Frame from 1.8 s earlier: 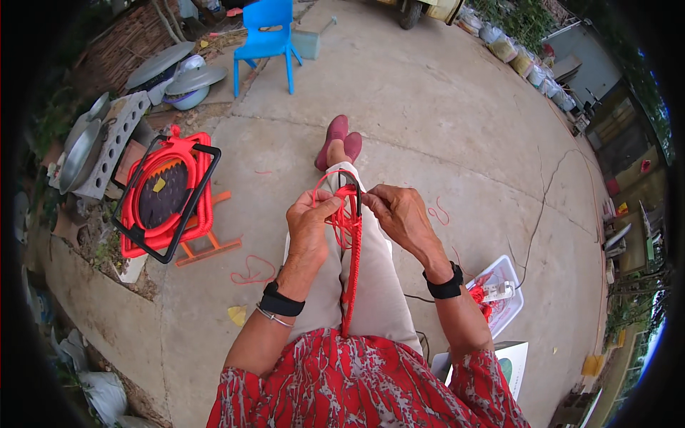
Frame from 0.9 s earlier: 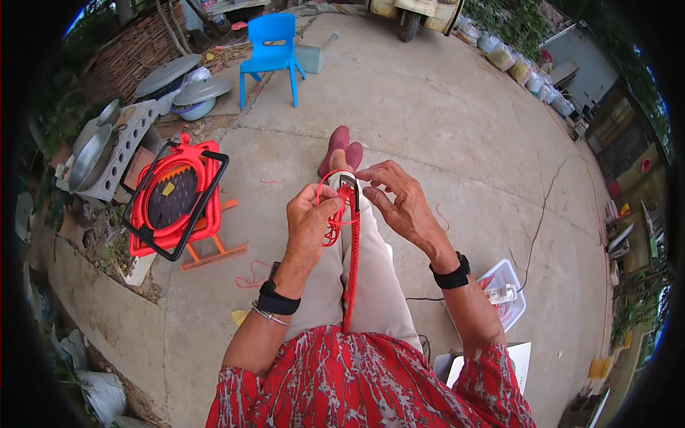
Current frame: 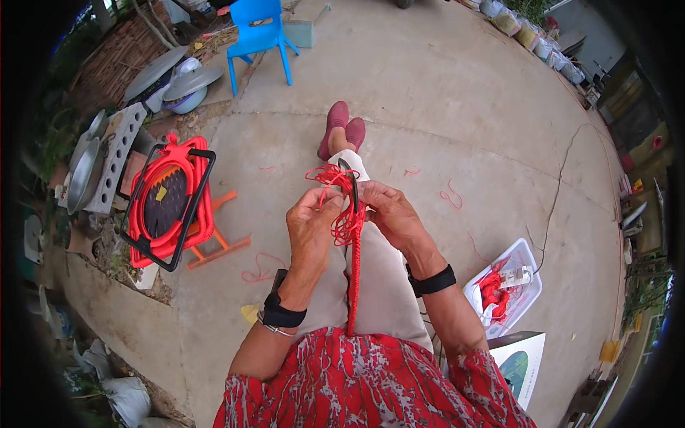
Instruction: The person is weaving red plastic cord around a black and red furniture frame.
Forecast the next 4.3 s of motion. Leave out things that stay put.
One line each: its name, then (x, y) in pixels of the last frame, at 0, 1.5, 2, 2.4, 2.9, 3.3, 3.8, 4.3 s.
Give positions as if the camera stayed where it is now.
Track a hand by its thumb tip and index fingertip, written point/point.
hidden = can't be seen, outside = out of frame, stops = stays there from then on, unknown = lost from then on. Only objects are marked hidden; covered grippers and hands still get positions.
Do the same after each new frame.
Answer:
bundle of red plastic cord: (340, 201) (434, 226) (438, 219) (425, 224) (415, 220) (414, 222) (410, 221) (374, 137)
black and red furniture frame: (354, 248) (380, 235) (386, 237) (382, 239) (379, 251) (380, 256) (379, 254) (370, 250)
left hand: (341, 199)/(340, 194) (400, 235)/(407, 220) (400, 225)/(413, 228) (390, 222)/(404, 226) (383, 229)/(393, 216) (383, 236)/(389, 214) (379, 218)/(390, 216) (353, 201)/(340, 181)
right hand: (364, 188)/(353, 192) (437, 235)/(424, 236) (426, 230)/(426, 228) (413, 236)/(411, 235) (407, 227)/(402, 227) (403, 231)/(398, 228) (401, 233)/(394, 231) (405, 160)/(413, 155)

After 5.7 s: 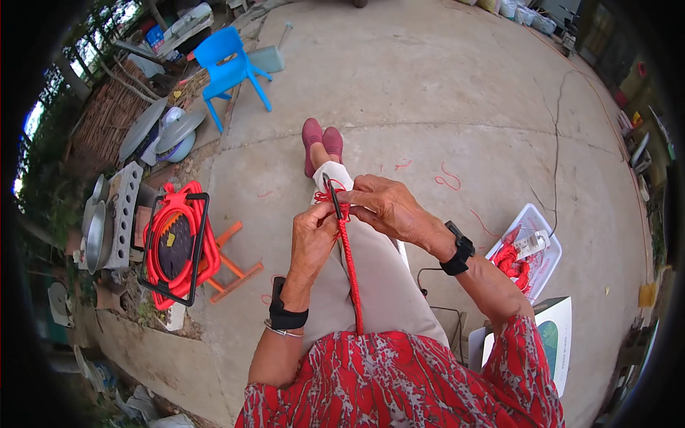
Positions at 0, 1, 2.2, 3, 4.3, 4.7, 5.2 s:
bundle of red plastic cord: (330, 200) (285, 356) (337, 204) (326, 208) (478, 216) (457, 271) (489, 224)
left hand: (338, 215)/(348, 209) (344, 224)/(341, 206) (315, 201)/(326, 202) (310, 199)/(307, 190) (325, 206)/(338, 202) (334, 206)/(355, 200) (334, 217)/(345, 218)
right hand: (355, 213)/(345, 200) (283, 339)/(274, 338) (339, 210)/(344, 209) (344, 202)/(328, 182) (491, 192)/(481, 182) (480, 252)/(465, 250) (515, 200)/(500, 198)

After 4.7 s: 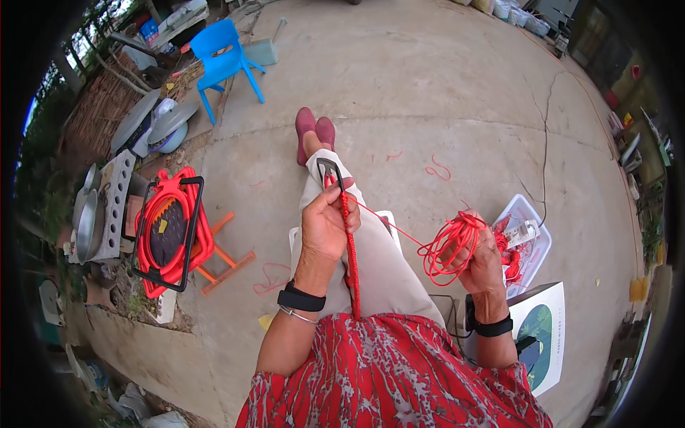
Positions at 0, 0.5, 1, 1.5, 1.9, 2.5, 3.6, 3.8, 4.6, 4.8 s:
bundle of red plastic cord: (454, 244) (483, 198) (426, 146) (312, 164) (288, 159) (324, 176) (304, 304) (305, 302) (338, 166) (330, 177)
left hand: (331, 185)/(351, 180) (331, 195)/(342, 197) (294, 183)/(299, 174) (298, 146)/(299, 135) (276, 160)/(275, 156) (331, 196)/(326, 181) (340, 203)/(337, 192) (344, 204)/(341, 197) (303, 179)/(311, 185) (313, 186)/(318, 187)
right hand: (476, 225)/(461, 224) (506, 174)/(493, 173) (453, 124)/(441, 131) (308, 157)/(312, 151) (326, 132)/(329, 132) (331, 192)/(328, 195) (313, 309)/(319, 311) (319, 312)/(312, 313) (346, 175)/(350, 169) (332, 193)/(336, 188)

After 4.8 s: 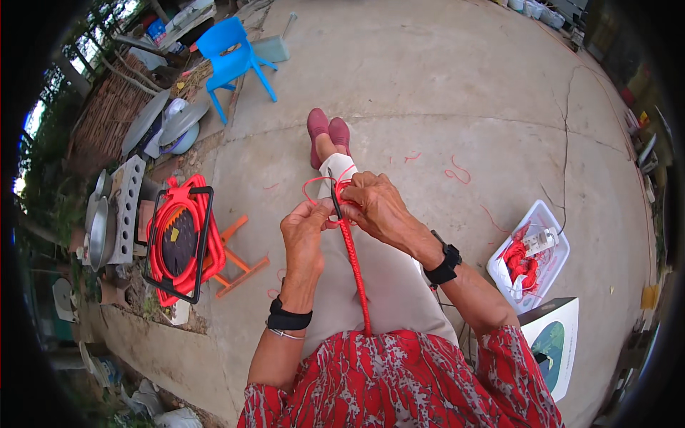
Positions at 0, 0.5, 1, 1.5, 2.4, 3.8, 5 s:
bundle of red plastic cord: (342, 193) (333, 204) (321, 227) (400, 134) (489, 218) (330, 182) (318, 311)
left hand: (325, 202)/(330, 202) (317, 201)/(314, 202) (301, 204)/(305, 201) (316, 201)/(328, 202) (338, 210)/(353, 211) (342, 213)/(340, 201) (357, 219)/(357, 200)
right hand: (345, 209)/(349, 204) (348, 213)/(350, 207) (333, 215)/(320, 204) (412, 152)/(391, 156) (503, 248)/(478, 246) (348, 209)/(352, 204) (343, 315)/(326, 301)

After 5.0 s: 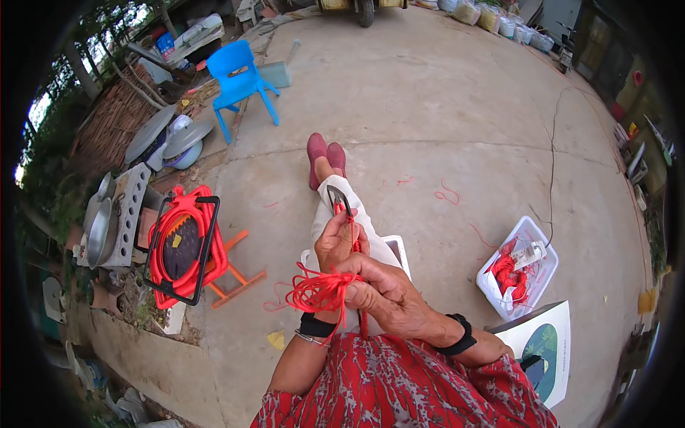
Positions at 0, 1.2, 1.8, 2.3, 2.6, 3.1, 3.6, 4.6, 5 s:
bundle of red plastic cord: (323, 290) (356, 203) (327, 213) (326, 227) (343, 187) (460, 189) (473, 189) (329, 187) (335, 197)
left hand: (355, 225)/(355, 210) (314, 204)/(321, 212) (318, 214)/(314, 214) (308, 210)/(310, 205) (309, 207)/(313, 205) (328, 208)/(352, 206) (335, 216)/(348, 217) (317, 198)/(315, 191) (330, 208)/(329, 209)
right hand: (345, 290)/(330, 284) (357, 201)/(359, 193) (350, 223)/(343, 213) (336, 217)/(326, 209) (364, 180)/(358, 178) (463, 193)/(443, 199) (467, 193)/(447, 197) (338, 190)/(338, 178) (364, 197)/(362, 181)

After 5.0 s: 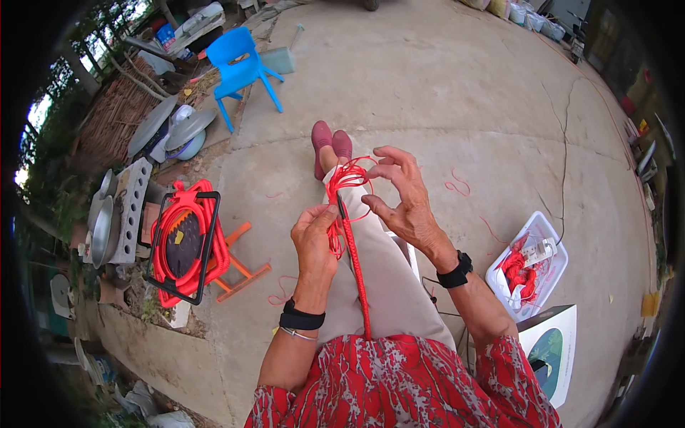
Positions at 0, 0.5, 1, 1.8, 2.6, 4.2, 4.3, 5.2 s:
bundle of red plastic cord: (338, 193) (329, 205) (423, 125) (246, 348) (373, 213) (327, 174) (401, 154) (586, 341)
left hand: (333, 205)/(332, 206) (337, 212)/(343, 207) (359, 217)/(356, 206) (354, 219)/(352, 208) (307, 194)/(319, 206) (285, 194)/(301, 196) (295, 202)/(313, 201) (343, 205)/(358, 210)
right hand: (370, 195)/(367, 179) (355, 220)/(347, 210) (418, 136)/(404, 142) (274, 355)/(282, 342) (386, 211)/(387, 206) (356, 182)/(346, 175) (416, 160)/(393, 157) (605, 332)/(570, 355)

